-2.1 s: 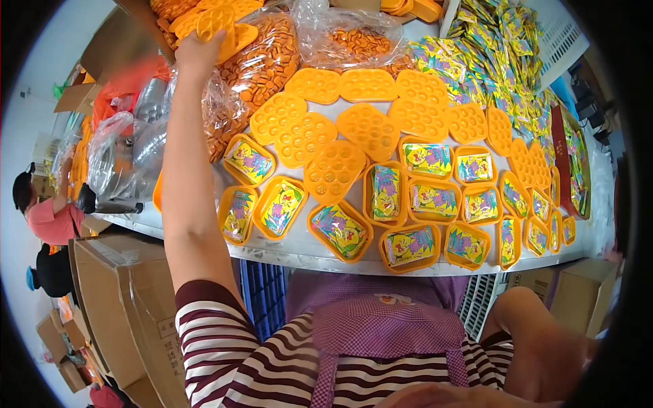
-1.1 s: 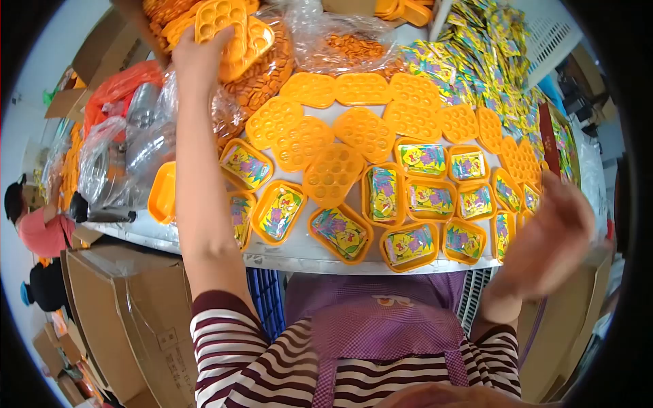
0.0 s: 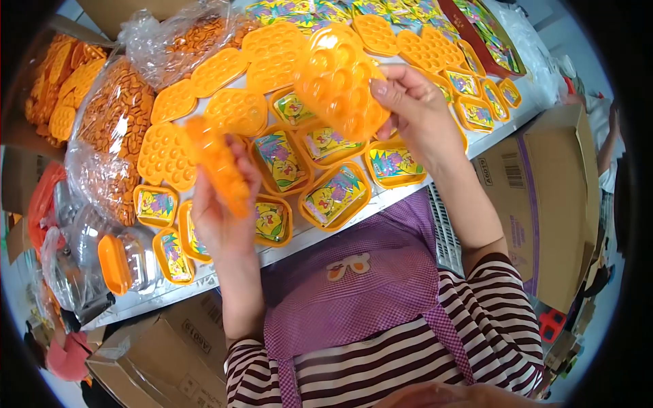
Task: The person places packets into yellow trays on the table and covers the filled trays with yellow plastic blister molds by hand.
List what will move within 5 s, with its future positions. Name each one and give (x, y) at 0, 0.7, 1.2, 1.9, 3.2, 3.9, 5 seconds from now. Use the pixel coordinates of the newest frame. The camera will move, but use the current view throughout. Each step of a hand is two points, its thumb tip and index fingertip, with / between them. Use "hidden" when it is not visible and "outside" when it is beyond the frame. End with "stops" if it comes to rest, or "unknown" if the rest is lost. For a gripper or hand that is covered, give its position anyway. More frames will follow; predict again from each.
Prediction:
stack of yellow blister molds: (217, 165) (234, 151) (261, 149) (274, 147) (249, 137) (264, 139) (281, 155)
yellow blister mold: (339, 84) (272, 167) (292, 169) (306, 173) (370, 71) (359, 80) (364, 81)
left hand: (196, 172)/(209, 139) (223, 215)/(260, 141) (253, 187)/(281, 138) (270, 174)/(288, 149) (227, 158)/(248, 123) (243, 158)/(268, 124) (274, 174)/(285, 141)
right hand: (376, 83)/(368, 77) (298, 178)/(313, 169) (310, 162)/(304, 127) (315, 147)/(313, 130) (383, 53)/(393, 54) (356, 85)/(359, 61) (316, 144)/(320, 123)

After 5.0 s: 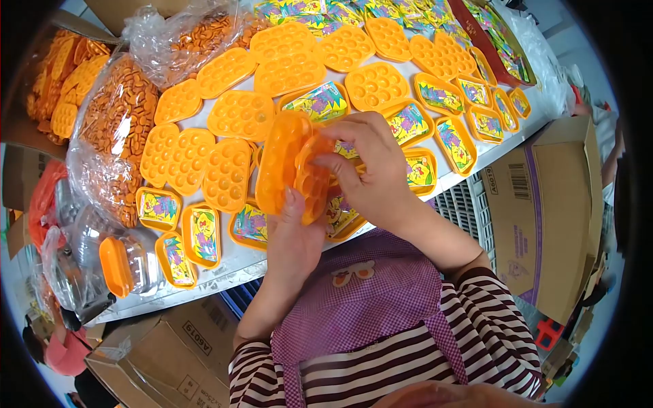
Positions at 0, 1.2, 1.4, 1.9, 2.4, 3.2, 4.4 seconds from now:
stack of yellow blister molds: (291, 166) (263, 181) (250, 174) (274, 168) (204, 173) (189, 174) (174, 191)
yellow blister mold: hidden (303, 206) (302, 203) (299, 210) (303, 104) (312, 107) (312, 107)
yellow blister mold: hidden (293, 186) (293, 177) (282, 196) (278, 188) (293, 236) (276, 174)
left hand: (283, 187)/(294, 150) (249, 215)/(268, 174) (238, 209)/(269, 170) (237, 192)/(259, 149) (167, 215)/(192, 167) (164, 212)/(182, 168) (152, 232)/(169, 185)
right hand: (327, 155)/(332, 134) (325, 202)/(340, 190) (321, 195)/(331, 179) (314, 185)/(315, 172) (284, 104)/(277, 93) (321, 204)/(296, 168) (303, 193)/(303, 171)

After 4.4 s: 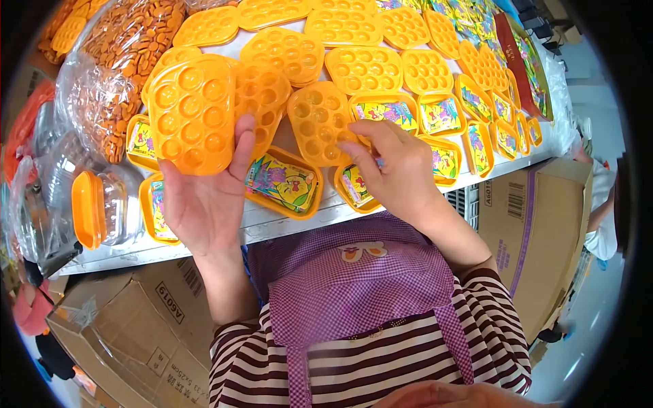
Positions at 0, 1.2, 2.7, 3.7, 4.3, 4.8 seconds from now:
stack of yellow blister molds: (194, 114) (341, 213) (353, 196) (312, 175) (300, 177) (310, 176)
yellow blister mold: hidden hidden hidden (421, 101) (377, 101) (375, 114)
left hand: (152, 163)/(186, 108) (336, 205)/(351, 144) (360, 189)/(357, 138) (294, 154)/(309, 114) (274, 156)/(295, 113) (292, 156)/(306, 112)
right hand: (346, 153)/(353, 129) (375, 186)/(373, 170) (363, 198)/(378, 156) (454, 90)/(454, 81) (404, 111)/(398, 78) (397, 138)/(390, 92)

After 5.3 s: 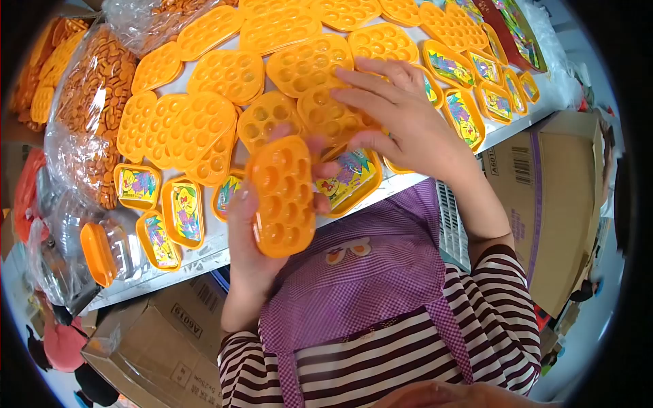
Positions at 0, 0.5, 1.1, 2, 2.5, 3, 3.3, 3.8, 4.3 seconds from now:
stack of yellow blister molds: (283, 196) (316, 204) (282, 198) (325, 203) (328, 201) (390, 208) (427, 185) (416, 187) (405, 169)
yellow blister mold: hidden (315, 212) (419, 88) (394, 101) (406, 97) (417, 93) stops
yellow blister mold: hidden hidden hidden hidden hidden hidden hidden (416, 198) (446, 180)
left hand: (245, 181)/(290, 132) (308, 191)/(315, 142) (249, 179)/(284, 132) (316, 178)/(335, 134) (327, 209)/(329, 148) (392, 192)/(381, 150) (439, 166)/(416, 134) (419, 166)/(404, 132) (404, 140)/(401, 120)
right hand: (355, 142)/(341, 97) (345, 179)/(347, 163) (448, 74)/(452, 72) (404, 124)/(403, 94) (358, 182)/(336, 158) (397, 192)/(415, 163) (430, 170)/(450, 143) (423, 167)/(442, 151) (468, 157)/(483, 155)

